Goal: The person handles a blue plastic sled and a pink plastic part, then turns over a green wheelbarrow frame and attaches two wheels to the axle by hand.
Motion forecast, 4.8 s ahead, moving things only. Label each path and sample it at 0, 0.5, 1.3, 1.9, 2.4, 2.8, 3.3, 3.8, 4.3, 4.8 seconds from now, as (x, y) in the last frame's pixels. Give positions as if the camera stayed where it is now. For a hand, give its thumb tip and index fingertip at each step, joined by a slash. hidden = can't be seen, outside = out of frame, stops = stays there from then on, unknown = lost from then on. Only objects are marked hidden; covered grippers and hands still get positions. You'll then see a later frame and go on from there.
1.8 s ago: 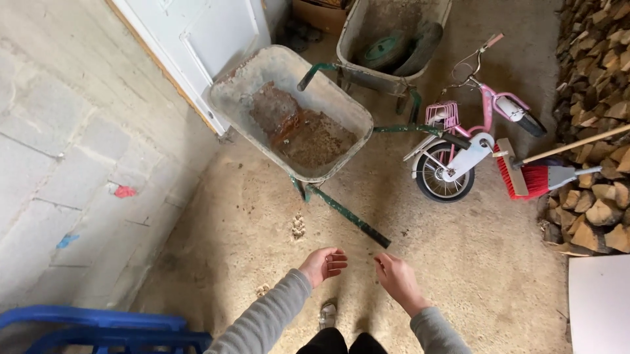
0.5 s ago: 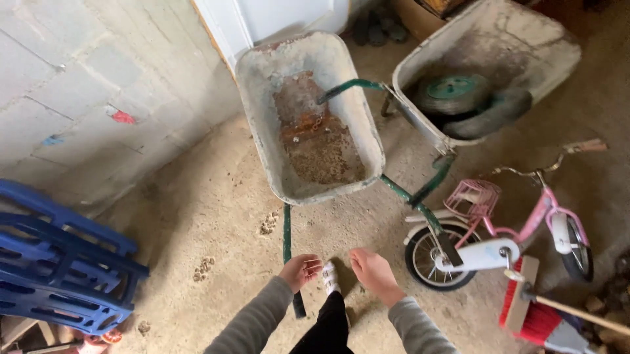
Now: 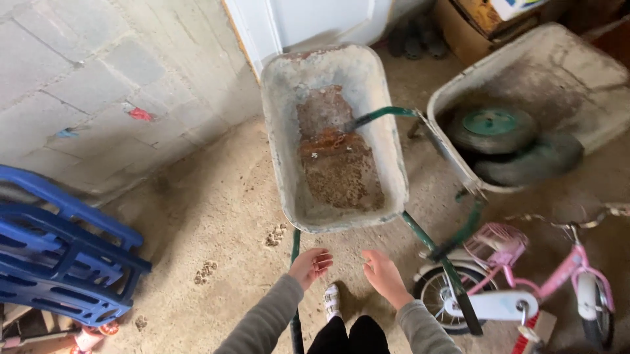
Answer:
pink spiral hair tie: (337, 141) (337, 141) (337, 141) (339, 136) (322, 156) (312, 182) (291, 228) (281, 275) hidden hidden
left hand: (322, 249)/(328, 251) (300, 205)/(306, 206) (314, 169)/(319, 170) (317, 171)/(322, 173) (315, 170)/(318, 172) (311, 188)/(308, 189) (290, 219)/(297, 207) (292, 225)/(289, 225) (298, 304)/(289, 312) (303, 328)/(294, 332)
right hand: (363, 265)/(361, 252) (337, 193)/(336, 186) (331, 149)/(335, 141) (333, 139)/(338, 140) (320, 159)/(320, 157) (306, 185)/(308, 177) (293, 236)/(293, 231) (291, 285)/(287, 285) (381, 272)/(380, 271) (454, 295)/(464, 289)

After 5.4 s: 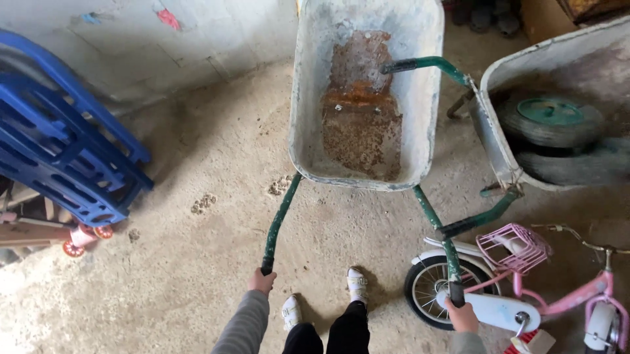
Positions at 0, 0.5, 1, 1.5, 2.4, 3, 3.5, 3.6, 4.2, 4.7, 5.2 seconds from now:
metal wheelbarrow with green handles: (364, 101) (364, 101) (364, 101) (364, 101) (260, 320) outside outside outside outside outside outside
left hand: (274, 275)/(269, 273) (237, 266)/(230, 265) (197, 299)/(193, 295) (174, 350)/(170, 350) outside outside outside outside outside outside outside
right hand: (445, 296)/(458, 308) (406, 316)/(418, 328) outside outside outside outside outside outside outside outside unknown

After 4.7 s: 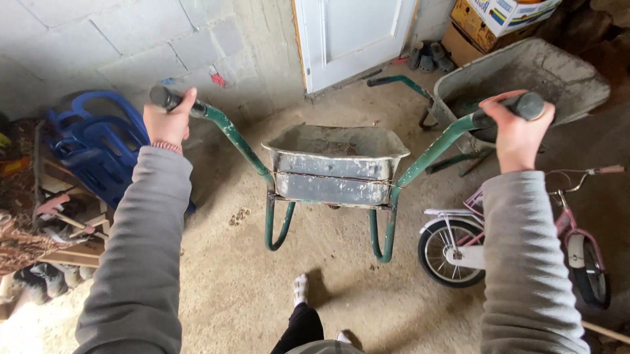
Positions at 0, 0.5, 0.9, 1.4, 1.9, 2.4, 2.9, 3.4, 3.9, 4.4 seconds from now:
metal wheelbarrow with green handles: (335, 175) (333, 144) (336, 136) (330, 117) (325, 115) (328, 117) (331, 107) (329, 107) (305, 110) (234, 123)
left hand: (194, 89)/(190, 113) outside/(206, 7) outside (261, 61)/(261, 71) (250, 57)/(252, 71) (254, 70)/(242, 77) (256, 92)/(262, 107) (261, 84)/(262, 102) (230, 85)/(233, 102) (148, 116)/(154, 133)
right hand: (485, 104)/(488, 103) outside outside outside (367, 50)/(391, 60) (365, 64)/(380, 83) (366, 56)/(372, 68) (371, 63)/(377, 76) (348, 64)/(349, 79) (265, 74)/(274, 88)

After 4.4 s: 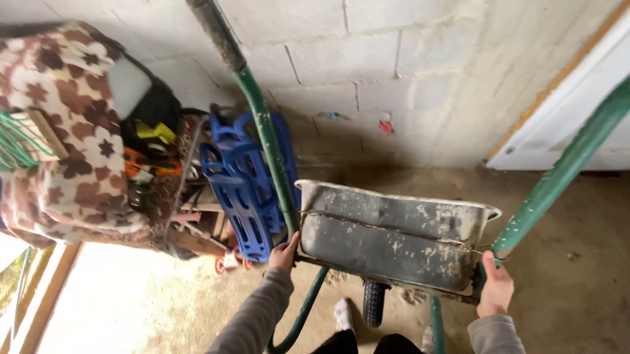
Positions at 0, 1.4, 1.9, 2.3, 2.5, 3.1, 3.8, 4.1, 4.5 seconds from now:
metal wheelbarrow with green handles: (389, 239) (331, 200) (331, 202) (322, 193) (315, 186) (318, 176) (321, 171) (330, 177) (326, 174)
left hand: (300, 234)/(297, 255) (258, 197)/(258, 217) (259, 190)/(258, 207) (246, 185)/(248, 202) (241, 176)/(242, 194) (247, 167)/(245, 185) (255, 163)/(253, 182) (260, 170)/(258, 189) (259, 164)/(257, 186)
right hand: (488, 252)/(491, 278) (389, 195)/(398, 201) (388, 198)/(401, 215) (379, 188)/(388, 200) (372, 182)/(380, 196) (372, 168)/(379, 187) (379, 161)/(384, 178) (390, 166)/(395, 180) (379, 165)/(393, 180)

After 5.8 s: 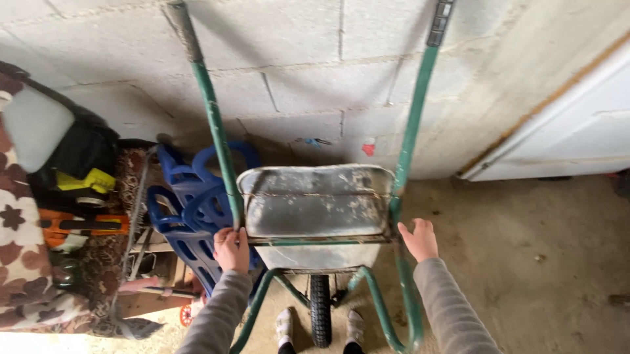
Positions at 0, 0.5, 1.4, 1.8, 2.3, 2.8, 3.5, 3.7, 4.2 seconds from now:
metal wheelbarrow with green handles: (315, 221) (313, 234) stops
left hand: (243, 230)/(240, 241) (313, 287)/(307, 268) outside outside outside outside outside outside outside
right hand: (396, 225)/(414, 225) (409, 276)/(410, 273) outside outside outside outside outside outside outside

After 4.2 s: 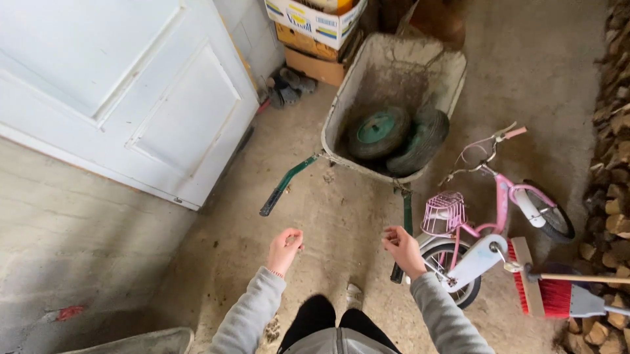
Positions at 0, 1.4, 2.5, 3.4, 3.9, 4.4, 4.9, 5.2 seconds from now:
wheel with green hub: (378, 132) (378, 132) (379, 132) (373, 119) (363, 104) (334, 110) (293, 149) (267, 168)
left hand: (302, 235)/(302, 235) (341, 126)/(342, 127) (377, 104)/(372, 103) (357, 76)/(364, 83) (333, 76)/(342, 84) (295, 72)/(302, 93) (249, 153)/(265, 169) (241, 195)/(252, 195)
right hand: (383, 241)/(386, 231) (392, 125)/(400, 125) (394, 114)/(413, 126) (376, 104)/(393, 102) (371, 101)/(383, 85) (341, 112)/(337, 85) (310, 145)/(290, 140) (284, 155)/(268, 160)

